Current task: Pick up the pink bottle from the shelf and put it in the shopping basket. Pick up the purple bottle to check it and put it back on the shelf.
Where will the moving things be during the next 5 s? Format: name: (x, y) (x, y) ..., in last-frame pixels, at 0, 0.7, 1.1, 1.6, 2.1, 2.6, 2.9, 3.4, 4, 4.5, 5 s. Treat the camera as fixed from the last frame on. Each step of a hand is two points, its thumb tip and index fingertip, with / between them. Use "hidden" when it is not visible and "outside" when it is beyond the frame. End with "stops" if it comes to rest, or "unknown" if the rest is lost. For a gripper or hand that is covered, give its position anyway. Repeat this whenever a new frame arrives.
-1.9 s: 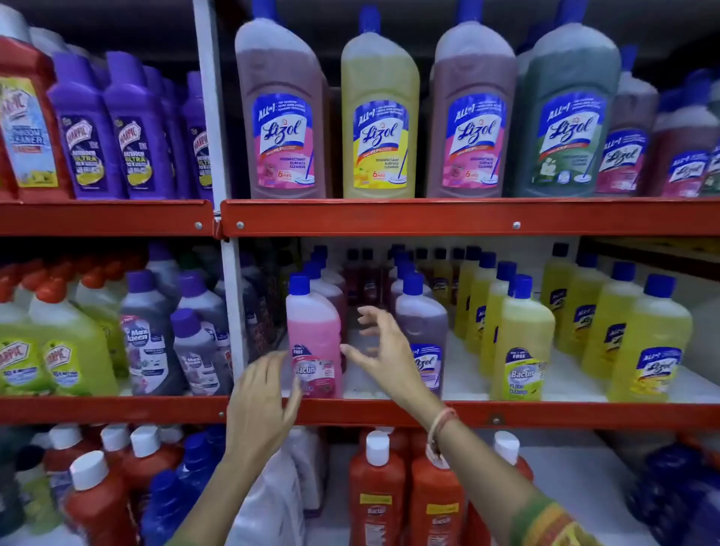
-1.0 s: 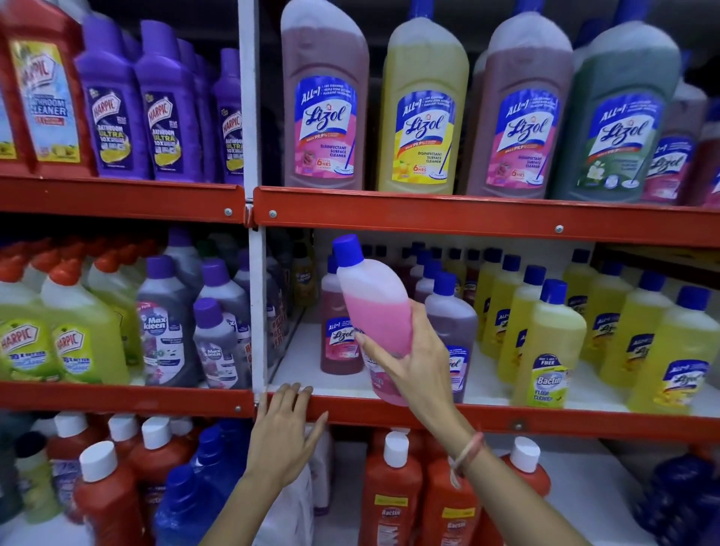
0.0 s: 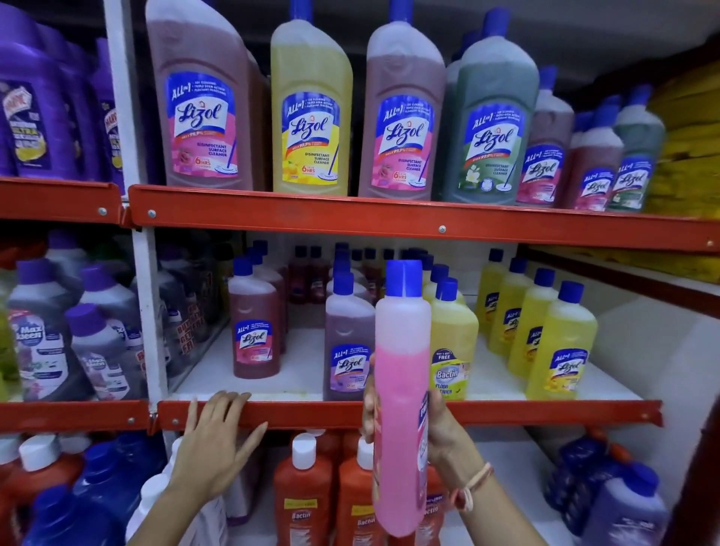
pink Bactin floor cleaner bottle: (402, 400) (408, 414) (405, 521) outside outside outside outside hidden hidden hidden hidden
purple Lizol bottle: (349, 340) (349, 340) (349, 340) (349, 340) (349, 340) (349, 340) (349, 340) (349, 340) (351, 339) (365, 320) (361, 341)
left hand: (268, 419)/(249, 402) (423, 401)/(408, 353) (418, 520)/(383, 442) outside outside outside outside (313, 415)/(300, 379) (305, 431)/(292, 389) (307, 432)/(292, 393) (304, 433)/(298, 394)
right hand: (398, 367)/(348, 373) (399, 451)/(400, 402) outside/(405, 507) outside outside outside outside (377, 376)/(388, 351) (331, 362)/(356, 341) (340, 349)/(378, 316) (370, 369)/(345, 341)

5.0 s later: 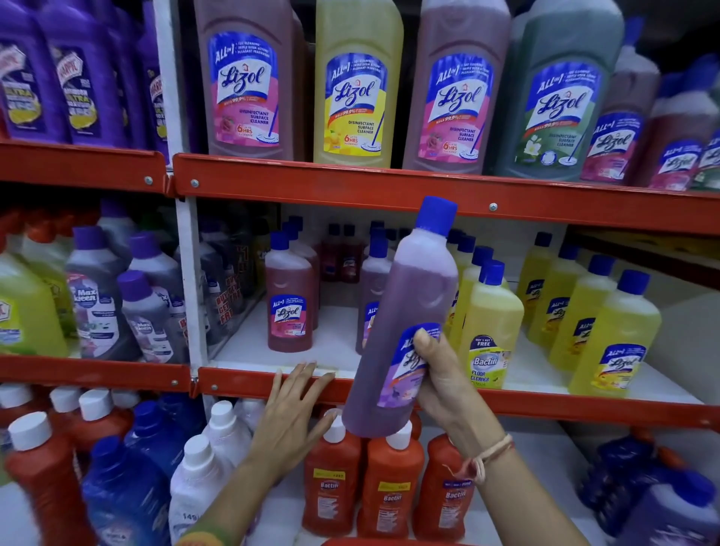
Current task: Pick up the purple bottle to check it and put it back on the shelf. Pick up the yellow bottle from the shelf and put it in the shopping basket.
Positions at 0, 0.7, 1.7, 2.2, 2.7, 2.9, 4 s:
purple Lizol bottle: (403, 321) (404, 314) (385, 320) (385, 321) (378, 321) stops
yellow Bactin floor cleaner bottle: (489, 329) (489, 329) (489, 329) (489, 329) (489, 329) (486, 329) (574, 352)
left hand: (336, 408)/(331, 370) (336, 400)/(330, 371) (335, 397)/(332, 371) (350, 394)/(341, 367) (453, 399)/(446, 377) (455, 404)/(449, 379) (457, 413)/(448, 382)
right hand: (413, 351)/(384, 320) (407, 333)/(388, 313) (374, 331)/(384, 317) (384, 336)/(400, 311) (508, 328)/(521, 306) (487, 347)/(504, 309) (603, 384)/(525, 338)

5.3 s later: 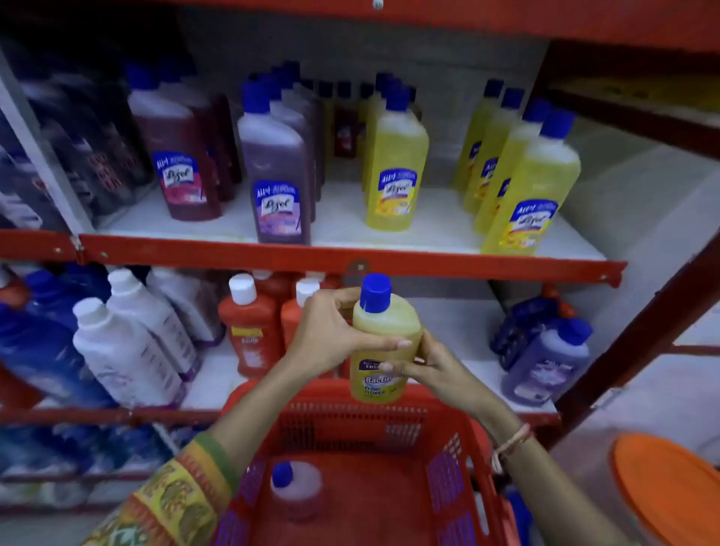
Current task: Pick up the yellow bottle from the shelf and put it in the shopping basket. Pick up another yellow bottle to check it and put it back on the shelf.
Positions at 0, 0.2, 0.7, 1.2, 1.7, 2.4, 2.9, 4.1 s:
yellow Bactin floor cleaner bottle: (382, 341) (381, 404) (370, 490) (370, 500) (371, 508) hidden hidden hidden
yellow Lizol bottle: (532, 189) (532, 189) (532, 189) (532, 189) (532, 189) (532, 189) (534, 192) (502, 154)
left hand: (406, 348)/(394, 307) (405, 411)/(394, 372) (381, 522)/(374, 474) (380, 528)/(370, 480) (342, 523)/(355, 476) (378, 258)/(386, 230) (379, 254)/(378, 233) (385, 266)/(384, 233)
right hand: (382, 368)/(387, 317) (394, 423)/(392, 384) (381, 515)/(384, 482) (377, 525)/(383, 486) (391, 523)/(382, 485) (496, 241)/(503, 224) (515, 213)/(531, 200) (465, 195)/(494, 156)

